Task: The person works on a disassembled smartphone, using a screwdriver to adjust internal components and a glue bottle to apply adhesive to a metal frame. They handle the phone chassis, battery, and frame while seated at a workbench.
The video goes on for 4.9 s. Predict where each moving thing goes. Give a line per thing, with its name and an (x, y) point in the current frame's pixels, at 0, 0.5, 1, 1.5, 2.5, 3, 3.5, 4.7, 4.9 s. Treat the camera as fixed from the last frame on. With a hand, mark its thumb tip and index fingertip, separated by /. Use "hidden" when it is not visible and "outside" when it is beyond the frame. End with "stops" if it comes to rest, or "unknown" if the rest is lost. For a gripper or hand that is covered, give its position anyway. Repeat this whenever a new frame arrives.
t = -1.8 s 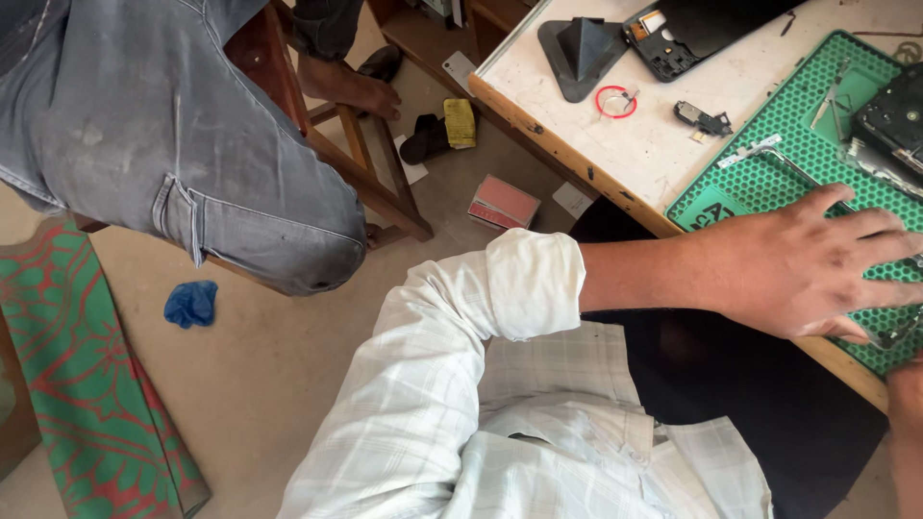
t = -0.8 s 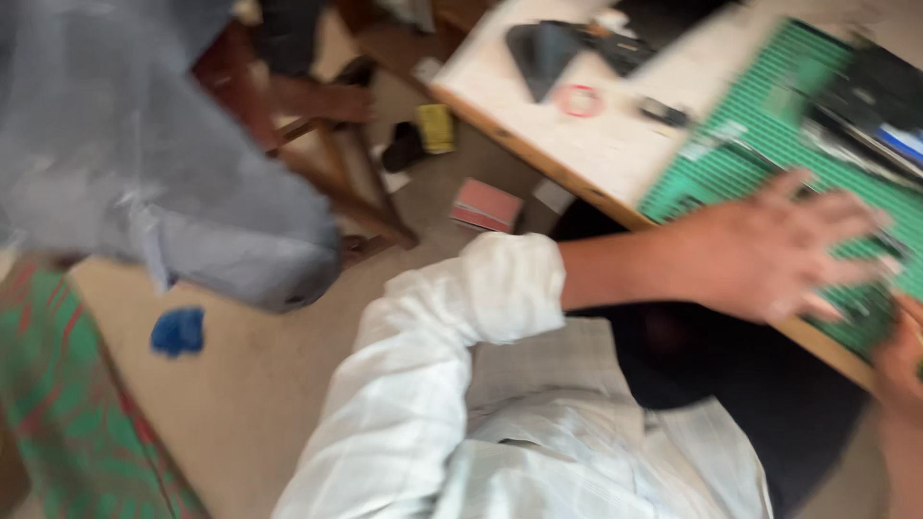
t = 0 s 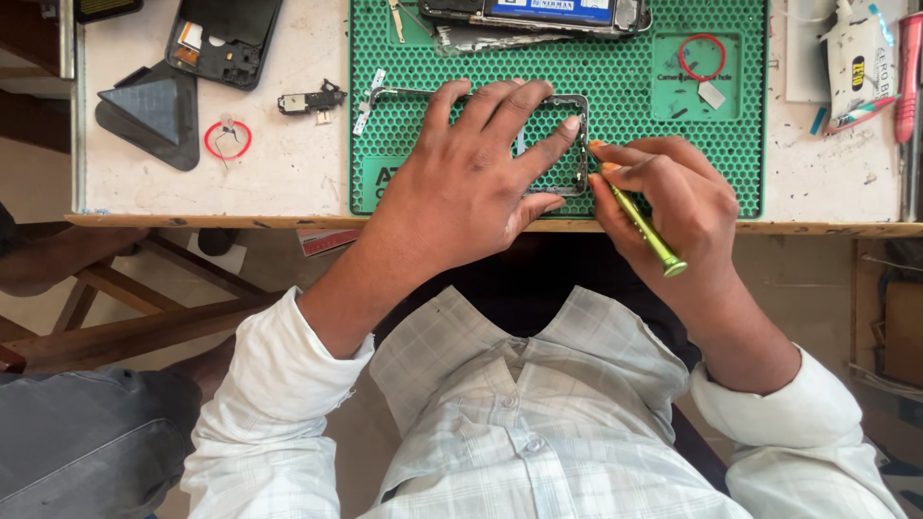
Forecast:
lime green screwdriver: (636, 218) (661, 222) (615, 241) (619, 236) (635, 239) (616, 240) (688, 231) (665, 202) (659, 207)
left hand: (555, 203)/(570, 119) (556, 206)/(571, 123) (557, 204)/(575, 122) (557, 204)/(574, 125) (554, 203)/(571, 131) (553, 196)/(574, 152) (510, 227)/(547, 191) (553, 245)/(545, 154) (553, 227)/(548, 140)
right hand: (594, 174)/(623, 174) (594, 182)/(624, 181) (590, 190)/(616, 196) (593, 189)/(619, 192) (589, 193)/(620, 195) (589, 192)/(612, 193) (609, 198)/(643, 183) (619, 201)/(614, 170) (615, 202)/(617, 176)

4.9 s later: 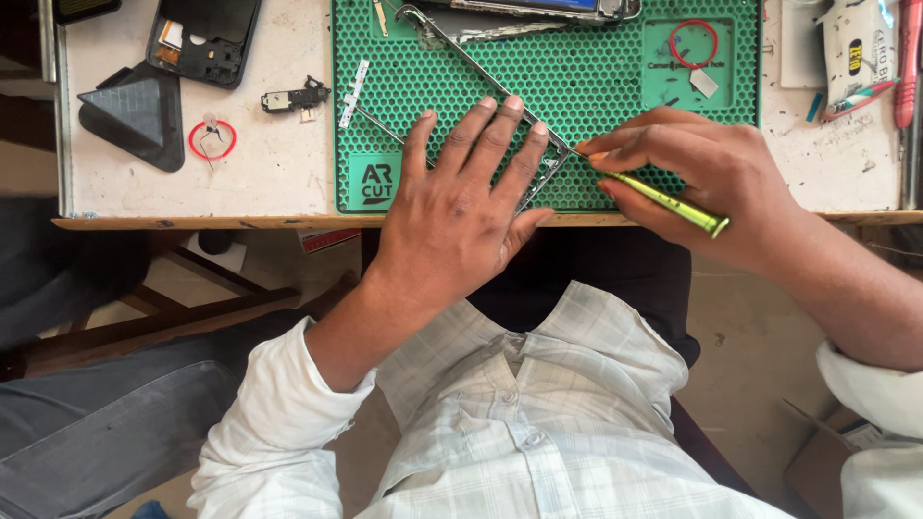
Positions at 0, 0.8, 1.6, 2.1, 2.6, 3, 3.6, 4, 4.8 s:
thin metal phone frame: (464, 118) (461, 118) (479, 151) (498, 148) (498, 148) (501, 154) (501, 147) stops
lime green screwdriver: (656, 195) (765, 153) (670, 110) stops
white glue bottle with red cap: hidden hidden hidden hidden hidden (606, 69) (536, 96) (527, 97) (524, 89)
left hand: (548, 218)/(539, 128) (545, 208)/(537, 127) (553, 112)/(540, 97) (476, 122)/(462, 65) (388, 142)/(363, 58) (399, 125)/(388, 90) (401, 138)/(389, 105) stops
right hand: (610, 191)/(611, 163) (664, 118)/(673, 143) outside unknown

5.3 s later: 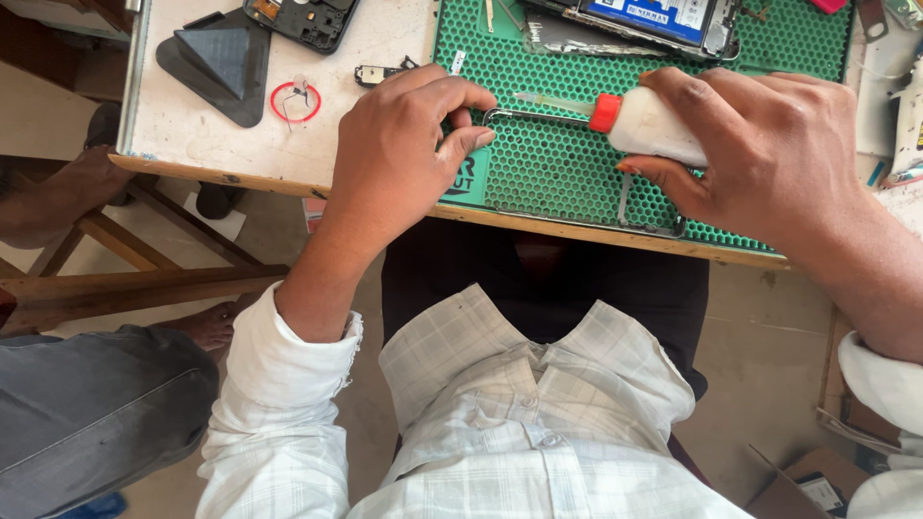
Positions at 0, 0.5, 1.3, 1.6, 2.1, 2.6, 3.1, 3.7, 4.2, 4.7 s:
white glue bottle with red cap: (652, 124) (667, 130) (690, 136) (700, 141) (715, 145) (723, 147) (728, 152) (728, 148) (739, 155) (748, 158)
left hand: (490, 136)/(484, 108) (490, 137)/(484, 109) (492, 136)/(485, 111) (494, 137)/(487, 112) (494, 137)/(490, 110) (497, 137)/(504, 83) (503, 138)/(505, 107) stops
right hand: (621, 173)/(650, 79) (630, 172)/(665, 85) (656, 174)/(696, 93) (664, 177)/(702, 95) (676, 186)/(725, 100) (685, 188)/(733, 103) (690, 192)/(735, 104) (695, 190)/(740, 103) (700, 195)/(750, 105) (711, 200)/(764, 112)

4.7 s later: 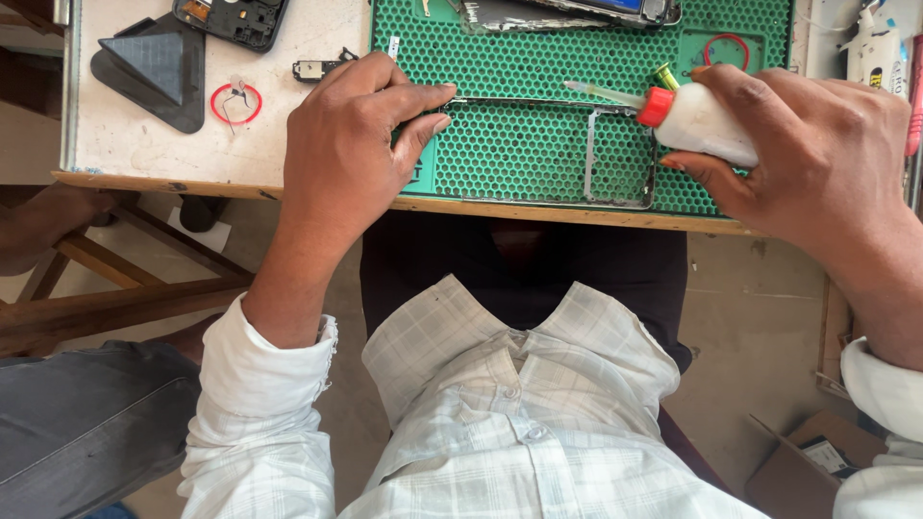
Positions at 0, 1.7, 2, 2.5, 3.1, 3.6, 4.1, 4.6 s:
white glue bottle with red cap: (699, 121) (756, 137) (748, 138) (760, 137) (784, 141) (791, 145) (804, 162) (802, 196)
right hand: (669, 168)/(710, 71) (711, 178)/(764, 94) (711, 180)/(761, 100) (723, 179)/(773, 94) (744, 183)/(795, 94) (752, 184)/(811, 106) (764, 193)/(822, 120) (766, 226)/(816, 149)

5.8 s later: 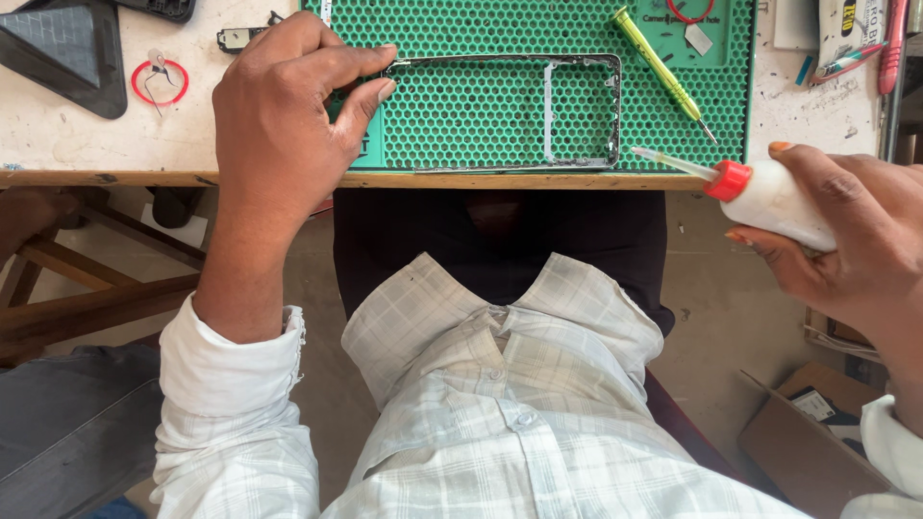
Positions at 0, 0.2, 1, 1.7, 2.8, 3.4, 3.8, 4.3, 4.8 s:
white glue bottle with red cap: (769, 198) (771, 190) (772, 149) (772, 113) (737, 112) (608, 167) (588, 165) (580, 164) (590, 166)
left hand: (388, 92)/(383, 58) (390, 90)/(384, 60) (392, 94)/(386, 65) (390, 95)/(385, 64) (396, 97)/(389, 42) (436, 194)/(412, 145) (434, 183)/(409, 164) (425, 172)/(409, 162) (422, 171)/(409, 165)
right hand: (733, 232)/(778, 149) (733, 221)/(780, 141) (734, 179)/(789, 92) (735, 150)/(793, 72) (692, 148)/(744, 57) (582, 216)/(603, 122) (557, 214)/(575, 118) (553, 211)/(567, 116) (561, 213)/(581, 122)

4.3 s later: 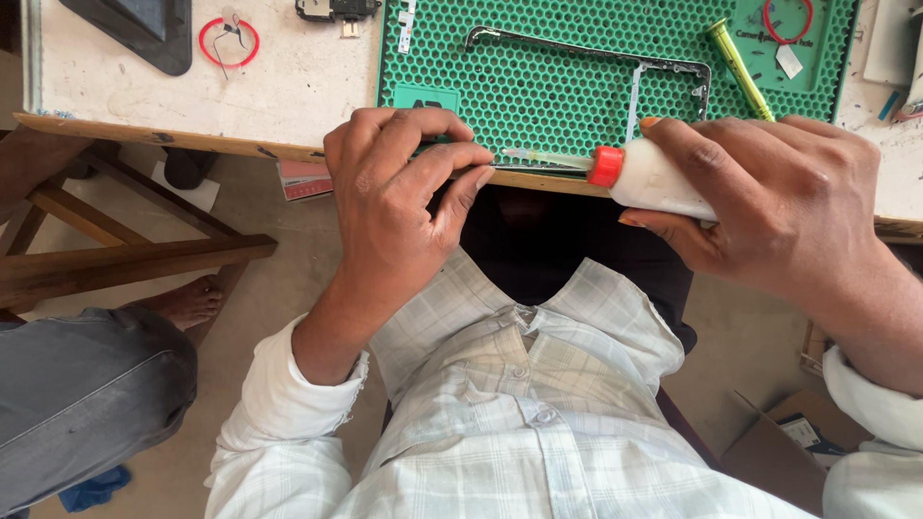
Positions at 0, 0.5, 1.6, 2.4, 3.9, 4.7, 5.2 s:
white glue bottle with red cap: (659, 177) (669, 180) (705, 186) (688, 185) (717, 197) (743, 206) (753, 205)
right hand: (620, 222)/(654, 126) (629, 225)/(667, 134) (677, 235)/(707, 129) (646, 229)/(688, 137) (683, 239)/(721, 145) (705, 245)/(750, 154) (721, 243)/(760, 151)

